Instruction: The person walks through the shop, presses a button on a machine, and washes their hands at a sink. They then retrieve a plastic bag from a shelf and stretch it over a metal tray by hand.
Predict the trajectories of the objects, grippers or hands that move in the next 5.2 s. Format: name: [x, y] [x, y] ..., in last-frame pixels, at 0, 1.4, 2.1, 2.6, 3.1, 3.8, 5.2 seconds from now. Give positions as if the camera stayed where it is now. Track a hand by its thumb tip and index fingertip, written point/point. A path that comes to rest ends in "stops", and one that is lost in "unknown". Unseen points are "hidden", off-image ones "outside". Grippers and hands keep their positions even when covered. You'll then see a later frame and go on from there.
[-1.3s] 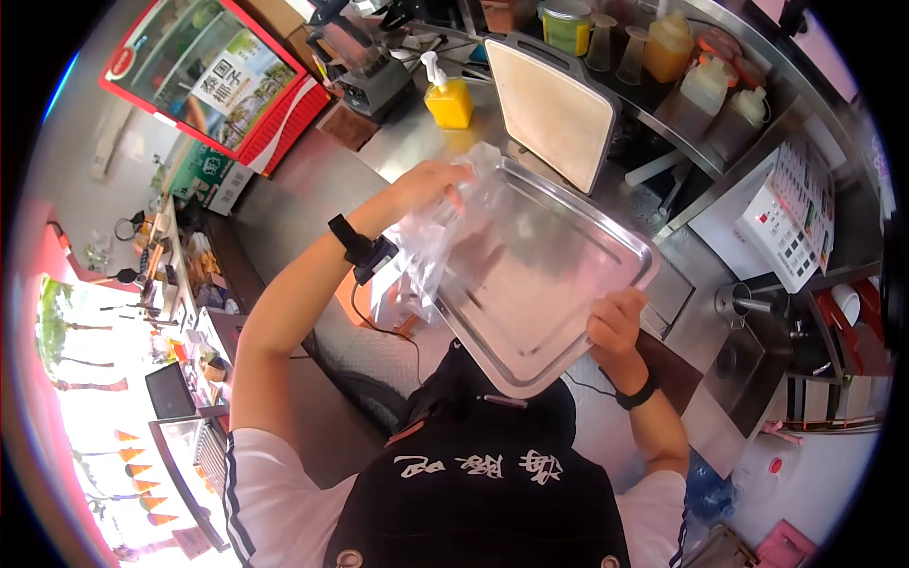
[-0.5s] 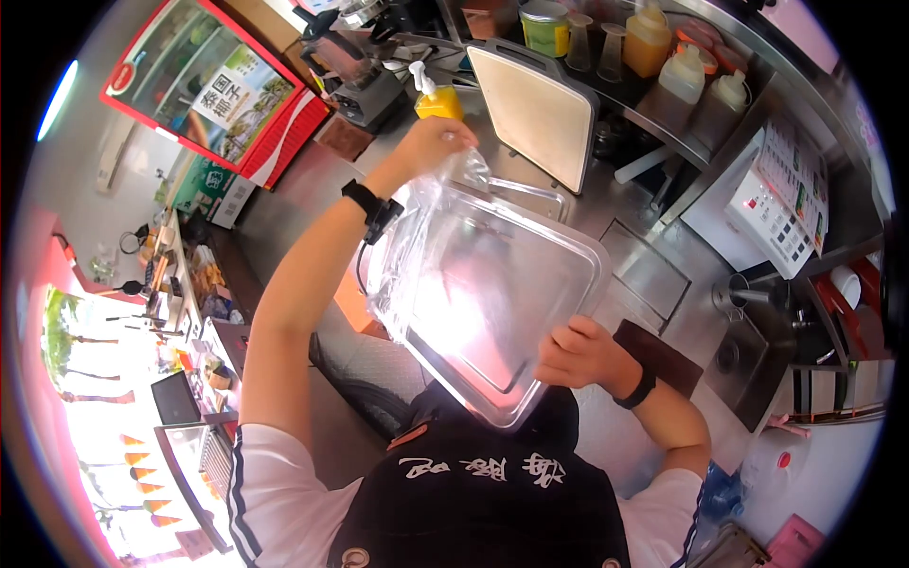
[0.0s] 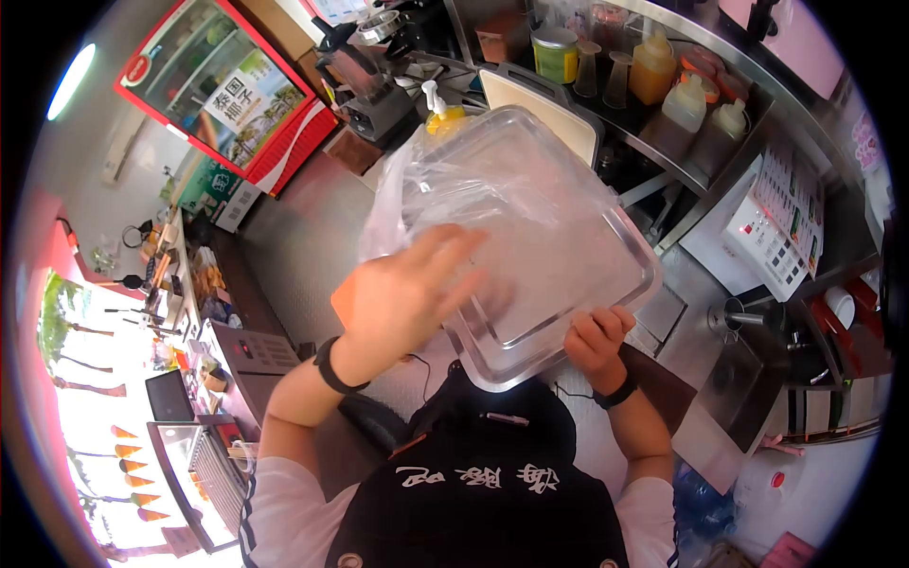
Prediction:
rectangular metal tray: [525, 248] [423, 197] [373, 252] [360, 245] [383, 243] [371, 226] [401, 227]
clear plastic bag: [462, 192] [397, 200] [358, 259] [357, 246] [377, 233] [335, 230] [319, 201]
left hand: [478, 279]/[486, 238] [346, 240]/[374, 242] [336, 310]/[338, 293] [320, 305]/[323, 285] [335, 303]/[301, 271] [381, 317]/[382, 287] [316, 225]/[293, 185]
right hand: [567, 329]/[572, 340] [486, 290]/[485, 299] [464, 227]/[463, 222] [462, 317]/[448, 304] [447, 317]/[439, 309] [435, 304]/[429, 298] [475, 311]/[469, 306]

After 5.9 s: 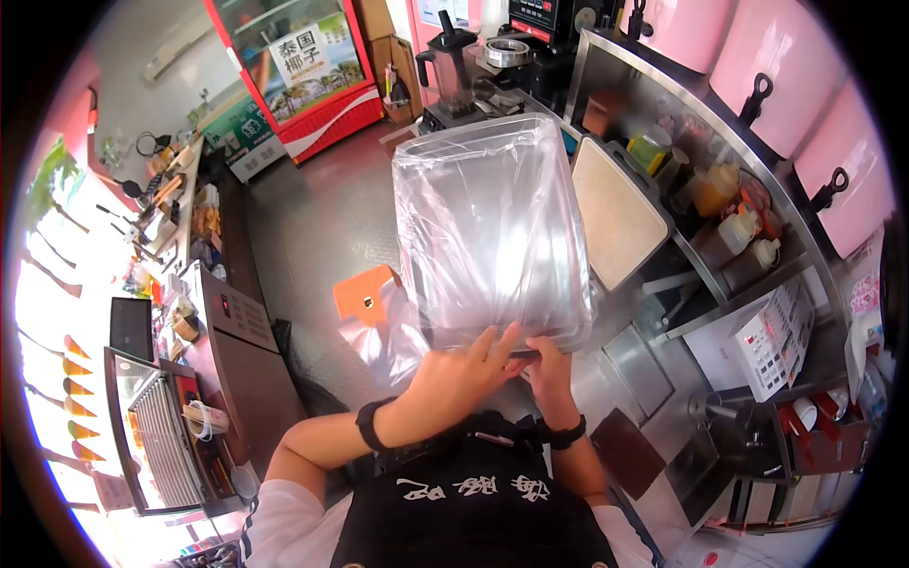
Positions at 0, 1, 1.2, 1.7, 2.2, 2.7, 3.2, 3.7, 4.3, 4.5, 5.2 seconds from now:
rectangular metal tray: [491, 234] [510, 234] [520, 227] [530, 222] [531, 212] [498, 221] [521, 219] [515, 217] [492, 221] [491, 241] [502, 259]
clear plastic bag: [487, 234] [510, 192] [526, 211] [527, 205] [527, 191] [488, 182] [526, 182] [505, 198] [487, 199] [487, 220] [497, 233]
left hand: [497, 372]/[509, 331] [549, 238]/[536, 216] [512, 312]/[509, 268] [443, 317]/[455, 304] [408, 320]/[406, 303] [509, 217]/[536, 182] [470, 273]/[471, 220] [453, 288]/[435, 254] [434, 302]/[436, 296] [429, 314]/[433, 307] [411, 313]/[426, 314]
right hand: [533, 336]/[526, 333] [539, 345]/[536, 339] [552, 341]/[549, 339] [562, 327]/[550, 328] [561, 324]/[552, 319] [535, 338]/[531, 328] [554, 333]/[547, 330] [553, 330]/[538, 327] [583, 316]/[592, 285] [583, 275]/[603, 227] [592, 292]/[600, 304]

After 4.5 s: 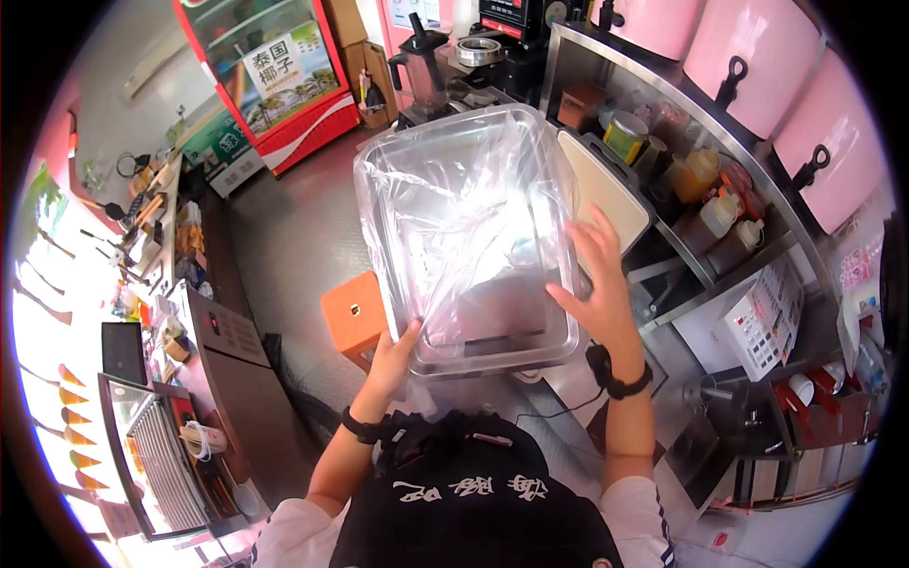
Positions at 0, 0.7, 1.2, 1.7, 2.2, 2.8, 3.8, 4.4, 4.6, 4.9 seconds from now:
rectangular metal tray: [472, 241] [483, 259] [487, 246] [505, 250] [496, 253] [486, 225] [450, 209] [492, 235] [472, 232] [473, 227]
clear plastic bag: [466, 220] [477, 233] [485, 235] [502, 240] [496, 242] [488, 214] [449, 197] [445, 217] [424, 215] [404, 210]
left hand: [414, 319]/[419, 311] [396, 319]/[412, 318] [402, 309]/[417, 309] [413, 319]/[417, 315] [365, 326]/[387, 312] [452, 350]/[458, 339] [450, 340]/[444, 346] [459, 358]/[458, 349] [455, 354]/[453, 352] [455, 348]/[454, 342]
right hand: [565, 269]/[582, 220] [576, 285]/[584, 296] [571, 345]/[575, 360] [622, 276]/[631, 247] [595, 231]/[605, 206] [547, 273]/[573, 233] [492, 372]/[499, 365] [481, 118]/[473, 95] [449, 165]/[433, 147] [413, 216]/[389, 190]

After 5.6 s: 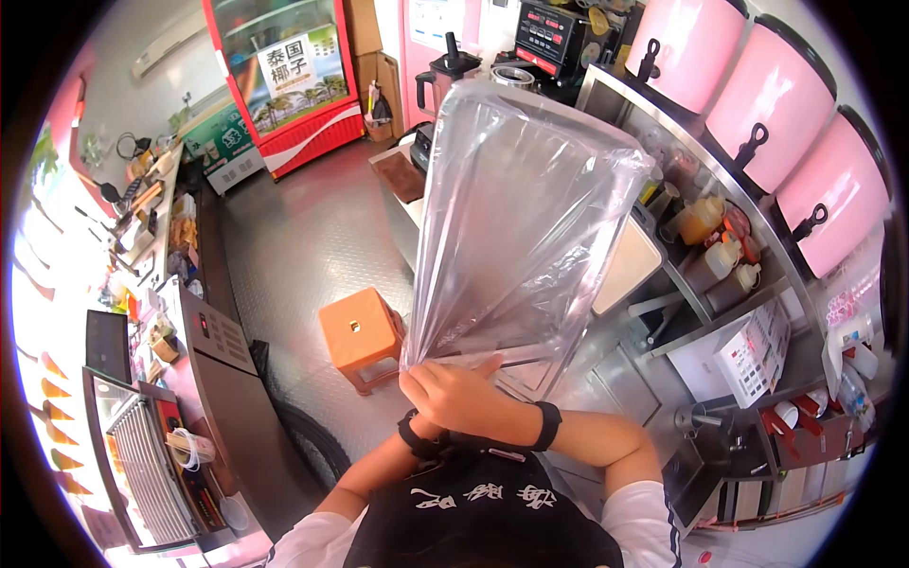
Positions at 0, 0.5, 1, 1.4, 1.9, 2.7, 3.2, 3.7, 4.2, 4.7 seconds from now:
rectangular metal tray: [523, 234] [523, 222] [475, 226] [466, 242] [440, 399] [440, 403] [416, 405] [421, 375] [431, 347] [441, 334]
clear plastic bag: [520, 230] [527, 222] [478, 226] [466, 239] [432, 396] [415, 402] [371, 398] [373, 377] [392, 349] [391, 328]
left hand: [488, 367]/[482, 345] [490, 363]/[485, 340] [476, 366]/[474, 347] [454, 372]/[453, 355] [343, 397]/[388, 373] [358, 475]/[348, 433] [295, 429]/[297, 411] [295, 388]/[283, 387] [284, 382]/[315, 375] [318, 399]/[321, 408]
right hand: [426, 392]/[415, 372] [455, 353]/[454, 337] [470, 389]/[460, 375] [531, 351]/[532, 342] [559, 381]/[563, 374] [583, 344]/[573, 298] [530, 348]/[506, 341] [540, 336]/[521, 323] [559, 319]/[541, 310] [551, 316]/[541, 313]

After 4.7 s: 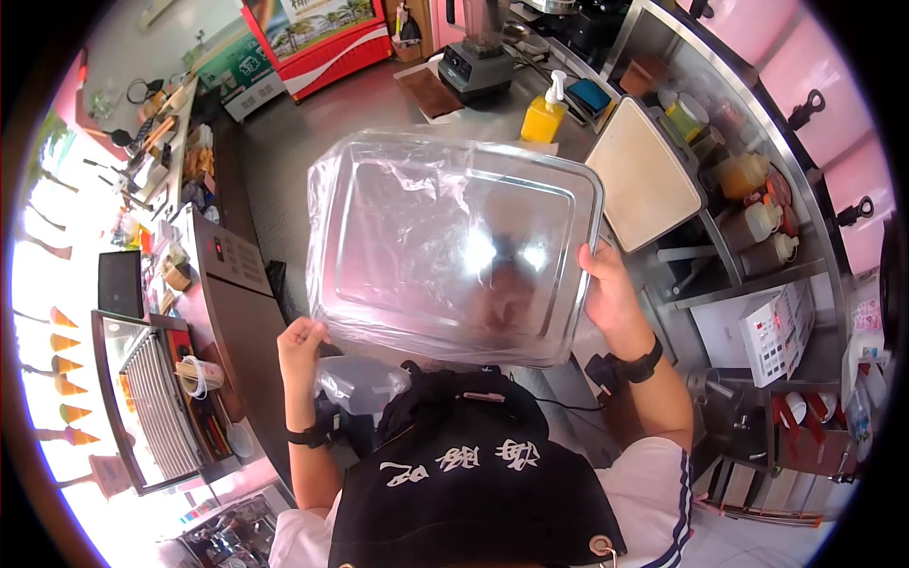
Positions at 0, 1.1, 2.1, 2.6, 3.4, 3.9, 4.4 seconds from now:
rectangular metal tray: [457, 248] [451, 241] [447, 282] [450, 277] [412, 311] [418, 269] [358, 252]
clear plastic bag: [405, 241] [397, 237] [384, 287] [399, 291] [402, 312] [410, 253] [350, 241]
left hand: [321, 317]/[324, 327] [493, 410]/[494, 399] [311, 295]/[328, 268] [323, 316]/[352, 302] [324, 291]/[320, 288] [378, 354]/[384, 325] [354, 370]/[351, 332]
right hand: [582, 240]/[571, 236] [577, 233]/[563, 223] [606, 253]/[565, 243] [548, 280]/[520, 285] [519, 375]/[521, 362] [489, 352]/[481, 344] [486, 309]/[474, 301]

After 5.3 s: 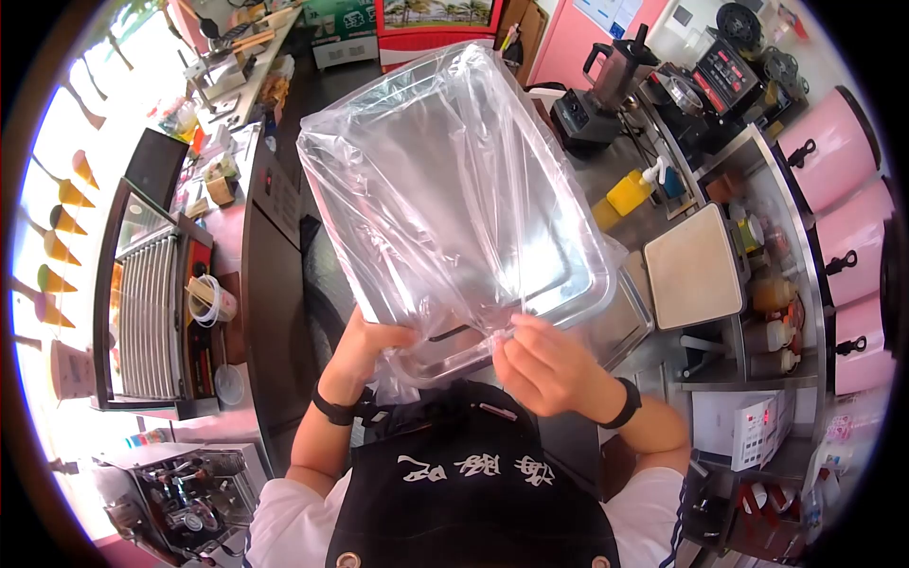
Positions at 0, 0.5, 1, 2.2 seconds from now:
rectangular metal tray: [452, 220] [390, 203] [353, 170] [262, 111]
clear plastic bag: [443, 210] [375, 187] [344, 158] [259, 108]
left hand: [409, 333]/[413, 291] [346, 311]/[354, 283] [322, 272]/[328, 248] [247, 170]/[248, 157]
right hand: [511, 353]/[515, 351] [465, 312]/[460, 301] [458, 246]/[447, 222] [336, 81]/[332, 69]

